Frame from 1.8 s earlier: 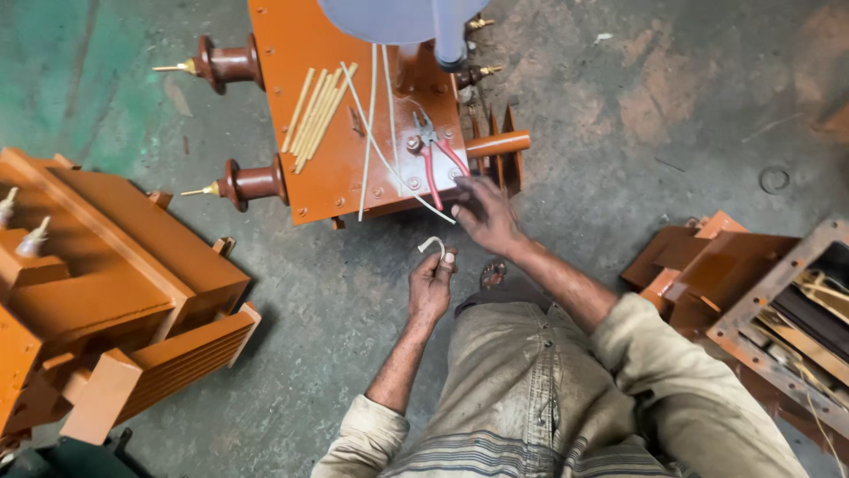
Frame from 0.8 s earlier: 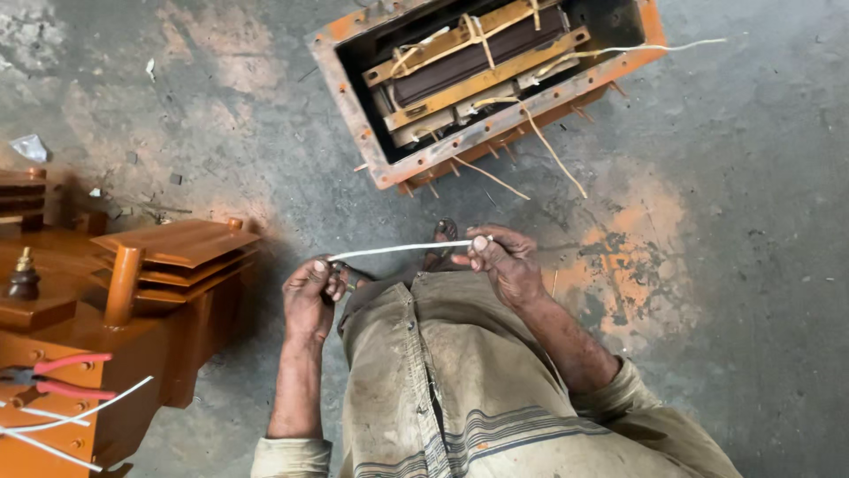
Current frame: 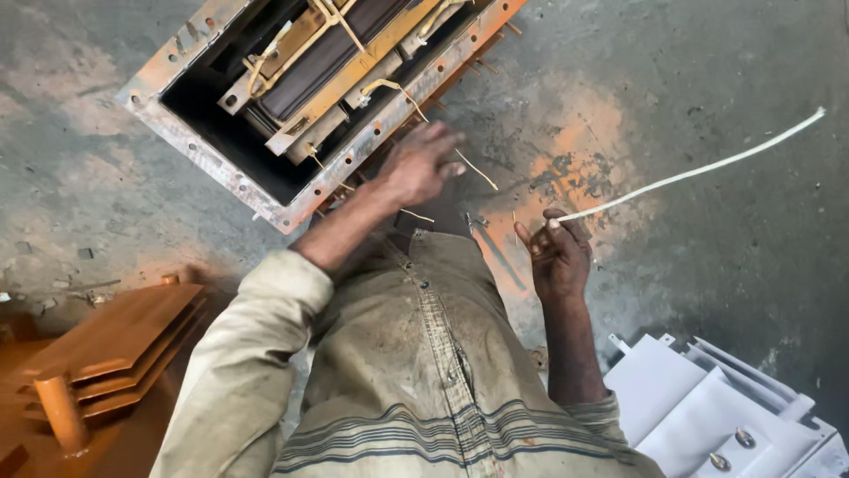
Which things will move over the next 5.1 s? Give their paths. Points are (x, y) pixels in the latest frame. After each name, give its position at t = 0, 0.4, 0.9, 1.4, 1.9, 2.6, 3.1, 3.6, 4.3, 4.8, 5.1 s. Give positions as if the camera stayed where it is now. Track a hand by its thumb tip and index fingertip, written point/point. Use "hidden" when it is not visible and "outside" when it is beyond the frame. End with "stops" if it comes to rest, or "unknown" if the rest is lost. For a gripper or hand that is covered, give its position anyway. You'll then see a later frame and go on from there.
white insulating sleeve: (696, 171) (573, 275) (551, 262) (544, 253) (520, 226) (617, 219) (647, 137) (598, 119) (603, 101) (517, 216) (521, 197)
left hand: (460, 174)/(465, 136) (477, 196)/(491, 197) (484, 195)/(501, 192) (491, 194)/(510, 187) (488, 191)/(500, 177) (490, 171)/(502, 160) (499, 170)/(506, 157) (504, 170)/(510, 156) (497, 157)/(494, 139) (454, 129)/(459, 112) (457, 127)/(462, 109)
right hand: (546, 227)/(544, 216) (523, 238)/(514, 231) (515, 203)/(503, 202) (507, 199)/(507, 197) (510, 185)/(511, 179) (582, 171)/(576, 162) (530, 172)/(528, 165) (526, 164)/(520, 165) (509, 159)/(514, 153) (474, 147)/(476, 136) (464, 145)/(494, 109)

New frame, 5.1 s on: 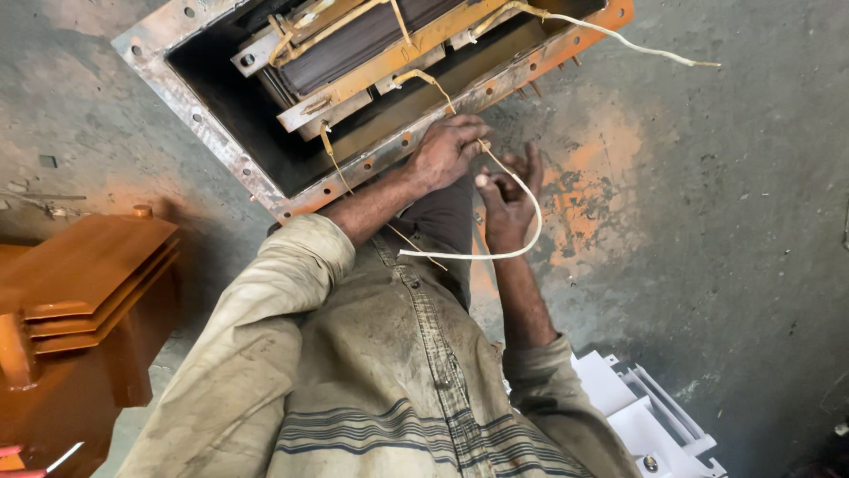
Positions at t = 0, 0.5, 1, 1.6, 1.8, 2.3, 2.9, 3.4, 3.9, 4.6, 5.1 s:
white insulating sleeve: (525, 248) (542, 231) (564, 201) (557, 210) (530, 173) (493, 153) (489, 163) (480, 118) (491, 123) (487, 124) (481, 122)
left hand: (479, 149)/(489, 132) (483, 141)/(490, 124) (488, 140)/(490, 124) (440, 109)/(442, 67) (442, 109)/(449, 78) (434, 113)/(436, 72) (446, 113)/(450, 90) (455, 111)/(452, 100) (481, 126)/(474, 88) (476, 116)/(477, 107) (478, 113)/(478, 97)
right hand: (484, 182)/(523, 152) (508, 165)/(518, 143) (553, 191)/(559, 176) (525, 184)/(535, 166) (508, 159)/(509, 142) (496, 152)/(495, 145) (492, 174)/(510, 165) (498, 118)/(492, 111) (524, 123)/(513, 115) (520, 129)/(507, 126) (511, 142)/(506, 135)

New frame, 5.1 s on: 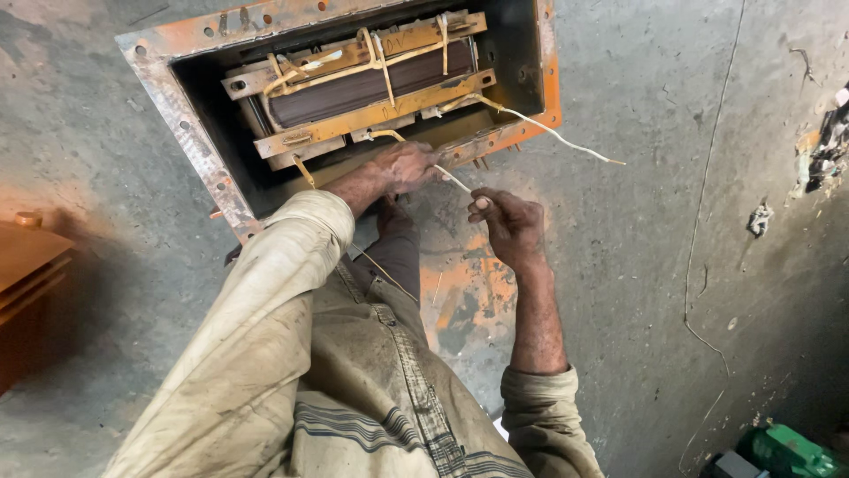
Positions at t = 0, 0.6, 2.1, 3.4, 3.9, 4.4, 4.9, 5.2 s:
left hand: (444, 174)/(443, 161) (408, 163)/(400, 120) outside outside outside outside outside outside
right hand: (481, 200)/(476, 193) (475, 231)/(504, 202) (178, 327)/(180, 312) (95, 464)/(83, 448) (91, 475)/outside outside outside outside

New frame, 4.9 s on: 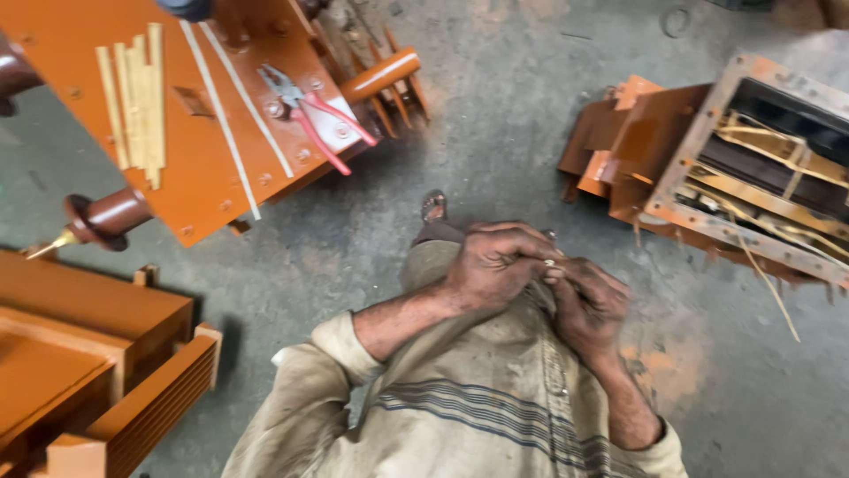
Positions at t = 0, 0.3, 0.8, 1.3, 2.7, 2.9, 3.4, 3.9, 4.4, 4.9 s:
white insulating sleeve: (549, 266) (539, 239) (618, 260) outside (730, 292) (728, 336) (685, 278) (703, 285) (700, 295) (736, 295)
left hand: (547, 263)/(551, 253) (536, 217)/(535, 203) (604, 212)/(603, 211) (678, 228)/(702, 204) (663, 230)/(695, 220) (664, 223)/(694, 214) (669, 227)/(688, 226) (672, 228)/(679, 229) (668, 230)/(675, 231) (666, 211)/(689, 199)
right hand: (553, 271)/(555, 269) (545, 263)/(547, 251) (635, 299)/(636, 297) outside (736, 323)/(740, 306) (726, 337)/(728, 325) (692, 284)/(692, 277) (729, 313)/(723, 305) (737, 354)/(735, 341) (752, 353)/(751, 337)

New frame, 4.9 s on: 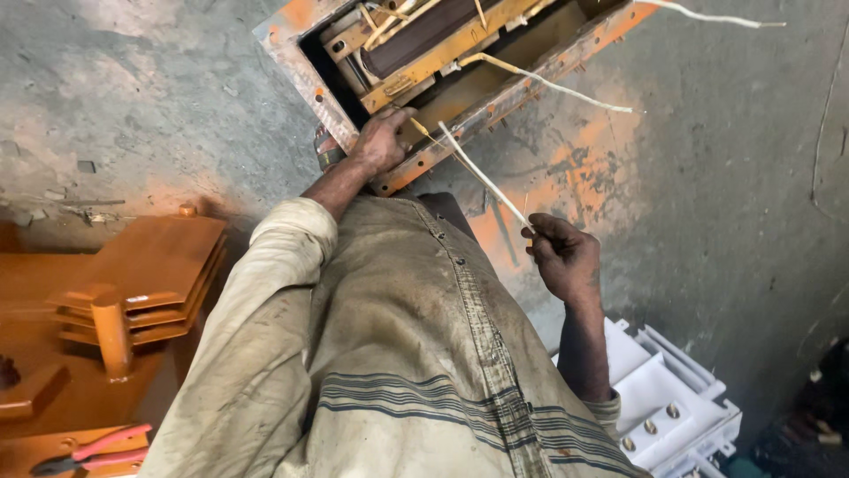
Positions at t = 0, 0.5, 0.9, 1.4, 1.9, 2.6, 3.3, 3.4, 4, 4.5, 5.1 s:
white insulating sleeve: (497, 193) (404, 250) (311, 377) (231, 469) (233, 455) (182, 377) (277, 340) (285, 341) (285, 362) (217, 460) outside
red-handled pliers: (88, 457) (88, 457) (88, 457) (88, 457) (82, 421) (272, 384) (325, 361) (328, 361) (318, 380) (278, 466) outside
left hand: (406, 143)/(411, 112) (411, 300)/(389, 287) (379, 359)/(370, 345) (258, 448)/(250, 449) (240, 467)/(238, 471) (190, 398)/(197, 396) (280, 366)/(275, 355) (286, 367)/(281, 356) (276, 383)/(278, 373) outside outside
right hand: (541, 236)/(533, 220) (484, 254)/(466, 231) (387, 332)/(347, 305) (269, 420)/(224, 401) (158, 396)/(123, 393) (313, 383)/(299, 371) (358, 373)/(343, 357) (359, 374)/(344, 356) (351, 388)/(347, 376) (316, 465)/(310, 448) outside

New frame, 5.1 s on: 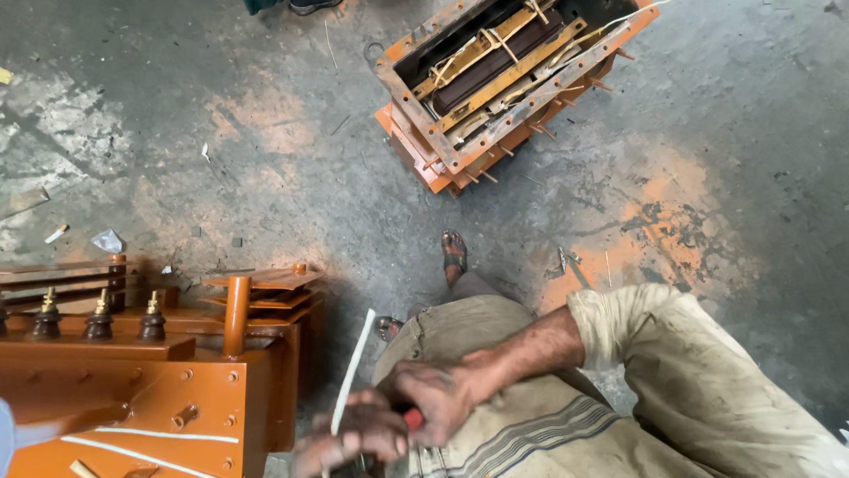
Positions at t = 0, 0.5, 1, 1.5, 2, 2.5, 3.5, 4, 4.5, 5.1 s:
white insulating sleeve: (345, 392) (371, 329) (299, 395) outside outside (288, 407) (319, 434) outside outside outside
red-handled pliers: (405, 422) (380, 329) (317, 414) (227, 422) (137, 449) (137, 449) (137, 449) (137, 449) (137, 449) hidden
short white sleeve offcut: hidden hidden hidden (177, 405) (182, 441) stops
left hand: (374, 463)/(366, 433) (329, 457)/(320, 454) outside outside outside (305, 428)/(294, 414) (346, 459)/(345, 449) outside outside outside
right hand: (393, 453)/(374, 407) (398, 309)/(376, 295) (345, 385)/(319, 375) (257, 416)/(254, 384) (198, 462)/(173, 436) (279, 381)/(274, 372) (279, 419)/(280, 416) outside outside outside

